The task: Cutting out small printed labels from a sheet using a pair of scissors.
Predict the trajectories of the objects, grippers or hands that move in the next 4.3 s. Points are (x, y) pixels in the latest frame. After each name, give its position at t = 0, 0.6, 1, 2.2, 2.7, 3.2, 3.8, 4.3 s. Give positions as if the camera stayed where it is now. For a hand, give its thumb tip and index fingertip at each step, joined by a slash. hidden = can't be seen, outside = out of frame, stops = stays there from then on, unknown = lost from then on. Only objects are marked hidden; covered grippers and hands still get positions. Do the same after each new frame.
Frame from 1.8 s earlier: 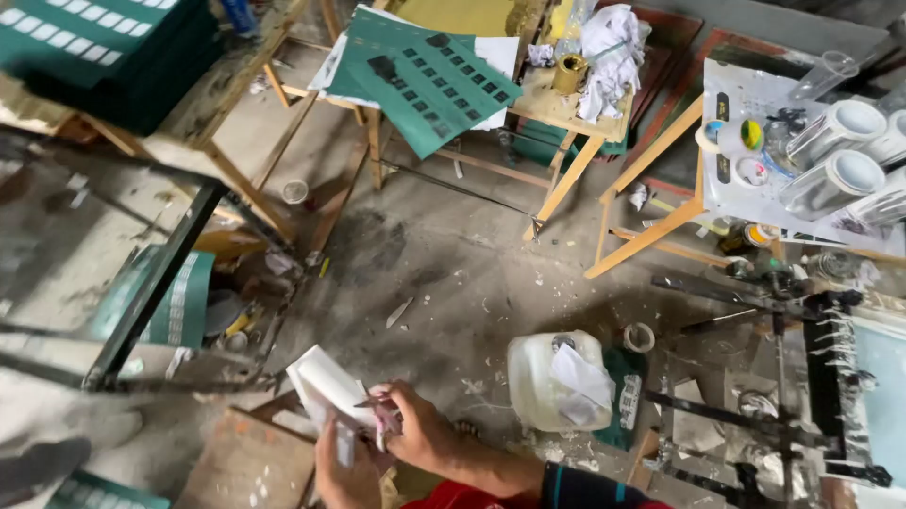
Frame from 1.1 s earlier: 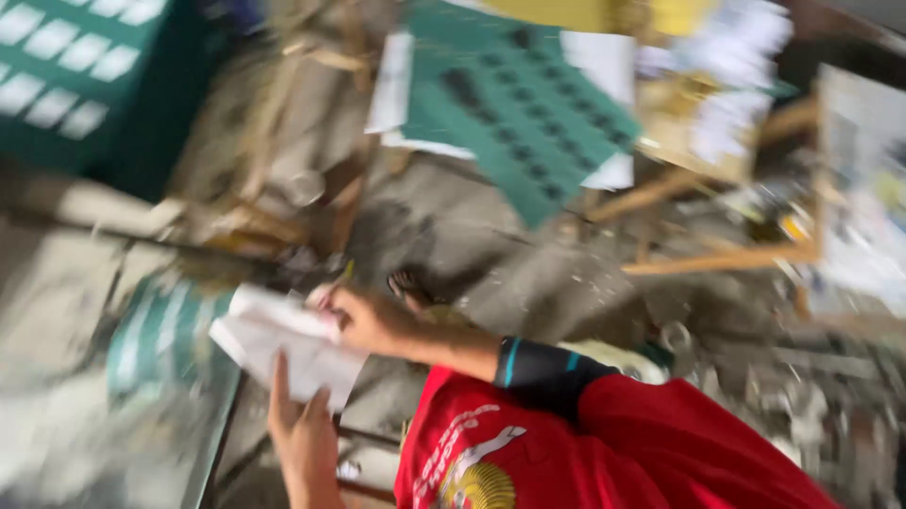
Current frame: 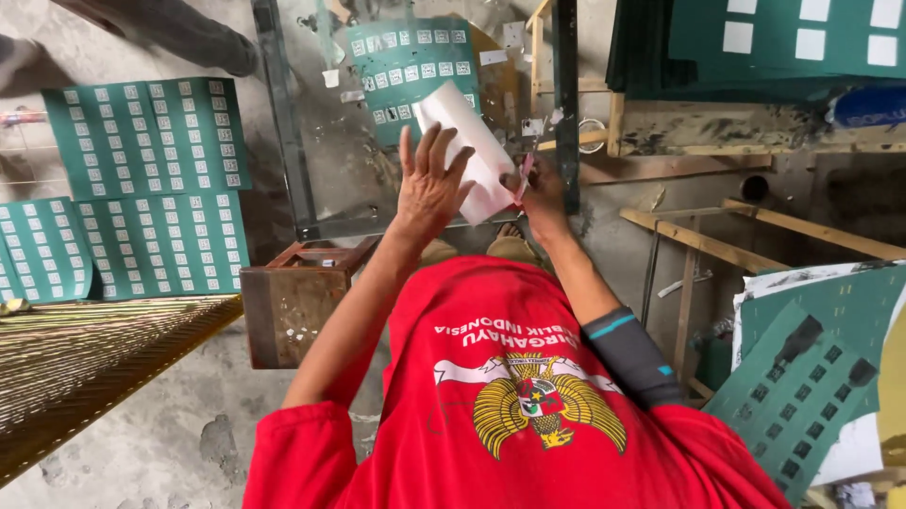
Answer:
pink-handled scissors: (525, 173) (528, 268) (516, 234) (504, 208) (499, 199) (494, 191) (493, 184) (494, 182)
roll of white sticker paper: (467, 151) (479, 130) (479, 127) (476, 128) stops
left hand: (472, 181)/(465, 141) (464, 201)/(497, 137) (459, 205)/(500, 133) (452, 209)/(495, 134) (451, 215)/(491, 135) (453, 213)/(492, 133) (450, 211)/(486, 130) (451, 214)/(483, 130)
right hand: (505, 178)/(516, 159) (521, 276)/(518, 262) (513, 244)/(505, 249) (494, 221)/(496, 227) (490, 209)/(491, 215) (484, 197)/(487, 212) (486, 189)/(493, 206) (483, 193)/(488, 202)

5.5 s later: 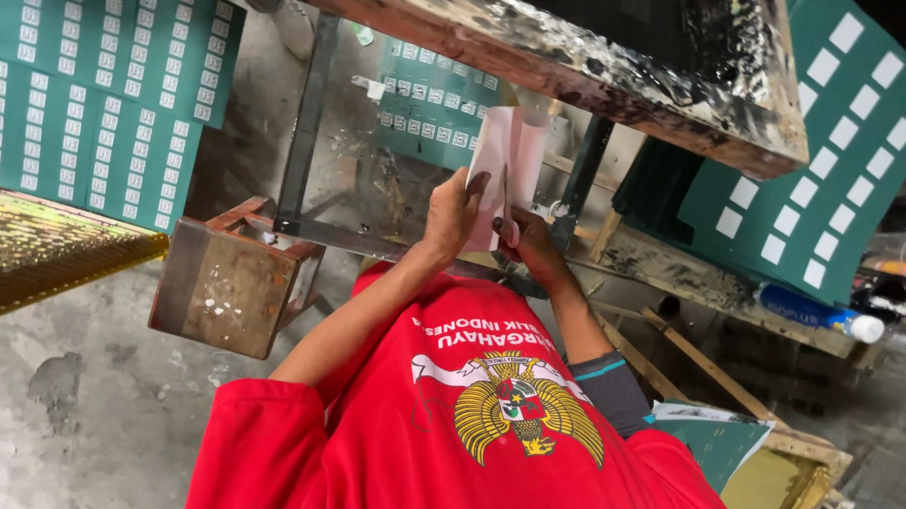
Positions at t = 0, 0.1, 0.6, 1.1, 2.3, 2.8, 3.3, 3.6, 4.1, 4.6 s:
pink-handled scissors: (505, 215) (508, 218) (508, 224) (500, 221) (443, 188) (432, 191) (470, 209) (463, 242) (889, 410) outside
roll of white sticker paper: (507, 170) (514, 170) (510, 187) (495, 207) (450, 205) (444, 213) (448, 210) (464, 199) outside outside
white sticker paper piece: hidden hidden hidden hidden hidden (392, 196) (370, 203) (406, 201) (546, 268) (574, 268)
left hand: (485, 178)/(477, 180) (487, 178)/(477, 186) (488, 195)/(485, 194) (475, 221)/(480, 218) (423, 212)/(424, 223) (402, 214)/(405, 225) (368, 213)/(378, 219) (414, 219)/(429, 227) (547, 266)/(551, 251) unknown
right hand: (496, 219)/(495, 229) (497, 221)/(495, 232) (494, 227)/(492, 231) (491, 223)/(482, 230) (436, 182)/(442, 209) (424, 192)/(427, 205) (444, 217)/(446, 211) (456, 256)/(468, 238) (858, 386)/(902, 393) outside

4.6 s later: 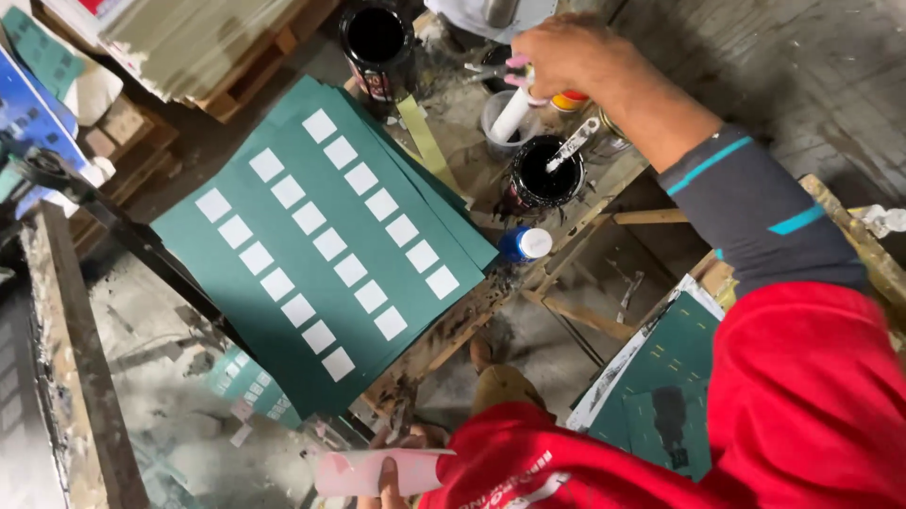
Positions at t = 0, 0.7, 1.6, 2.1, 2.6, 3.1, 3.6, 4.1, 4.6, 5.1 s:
pink-handled scissors: (507, 69) (507, 210) outside outside outside outside outside outside outside outside
roll of white sticker paper: (515, 109) (472, 129) hidden hidden hidden hidden hidden hidden hidden hidden
white sticker paper piece: (374, 444) (361, 443) outside outside outside outside outside outside stops
right hand: (538, 95)/(530, 63) (484, 229)/(484, 207) outside outside outside outside outside outside outside outside

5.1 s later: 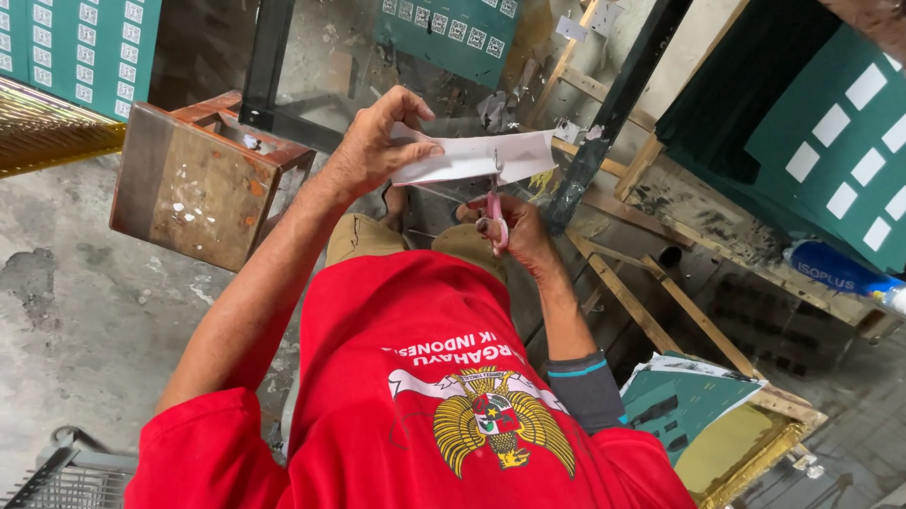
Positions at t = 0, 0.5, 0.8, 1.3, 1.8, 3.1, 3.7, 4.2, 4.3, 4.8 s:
pink-handled scissors: (495, 212) (496, 196) (494, 180) (483, 168) (478, 152) (453, 221) (454, 214) (454, 201) (453, 201) (451, 185)
white sticker paper piece: (471, 157) (470, 146) (464, 140) (430, 145) (424, 158) (442, 145) (447, 146) (445, 145) (443, 145) (418, 151)
left hand: (441, 153)/(425, 120) (438, 146)/(425, 113) (437, 146)/(424, 113) (422, 145)/(410, 113) (386, 146)/(367, 139) (433, 184)/(425, 106) (436, 185)/(425, 104) (435, 186)/(428, 103) stops
right hand: (478, 220)/(474, 206) (476, 211)/(474, 196) (482, 188)/(474, 181) (475, 177)/(466, 170) (454, 159)/(468, 138) (442, 233)/(435, 214) (435, 230)/(433, 210) (435, 213)/(434, 197) (436, 211)/(436, 197) (436, 187)/(435, 183)

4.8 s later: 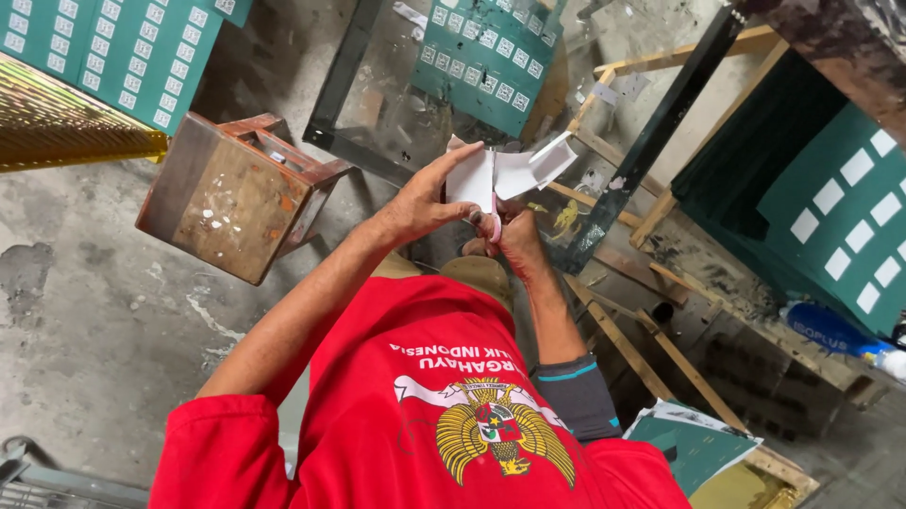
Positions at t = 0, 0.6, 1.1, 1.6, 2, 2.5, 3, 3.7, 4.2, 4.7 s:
pink-handled scissors: (494, 212) (477, 197) (543, 261) (569, 211) (558, 215) (573, 210) stops
white sticker paper piece: (470, 178) (453, 178) (440, 129) (426, 118) stops
small white sticker paper piece: hidden (504, 172) (504, 172) (520, 191) (517, 212) (489, 210) (467, 202) (481, 196) (483, 202) (484, 204)
left hand: (475, 214)/(482, 142) (459, 212)/(464, 151) (434, 154)/(435, 88) (509, 189)/(523, 159) (495, 202)/(509, 182) (491, 205)/(485, 184) (486, 213)/(474, 174) (498, 209)/(486, 169) stops
right hand: (475, 214)/(472, 210) (465, 205)/(465, 213) (515, 267)/(546, 254) (551, 216)/(571, 231) (553, 226)/(556, 219) (506, 218)/(504, 211) (504, 216)/(494, 206) (511, 222)/(503, 211) stops

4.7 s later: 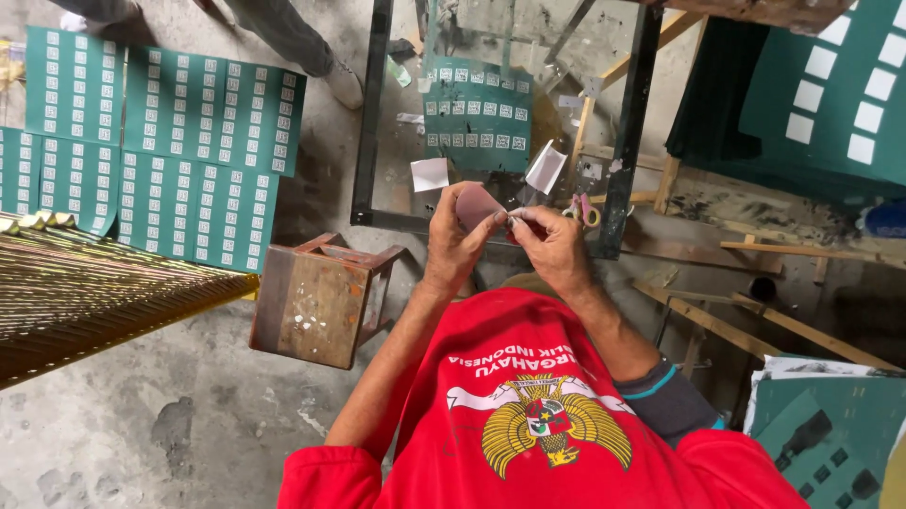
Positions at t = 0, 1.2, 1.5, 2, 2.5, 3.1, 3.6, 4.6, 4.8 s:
small white sticker paper piece: (478, 208) (477, 202) (493, 210) (510, 190) (522, 190) (539, 184) (540, 180) (465, 218) (481, 211)
left hand: (500, 217)/(477, 190) (498, 215)/(477, 179) (514, 214)/(460, 165) (523, 218)/(517, 201) (523, 214)/(524, 207) (531, 209)/(536, 203) (536, 208)/(540, 197) (449, 216)/(451, 220) (462, 203)/(465, 207)
right hand: (516, 223)/(510, 217) (517, 222)/(512, 215) (527, 218)/(521, 214) (536, 207)/(535, 203) (539, 210)/(536, 204) (546, 213)/(546, 205) (551, 202)/(552, 197) (554, 295)/(518, 305) (534, 251)/(496, 291)

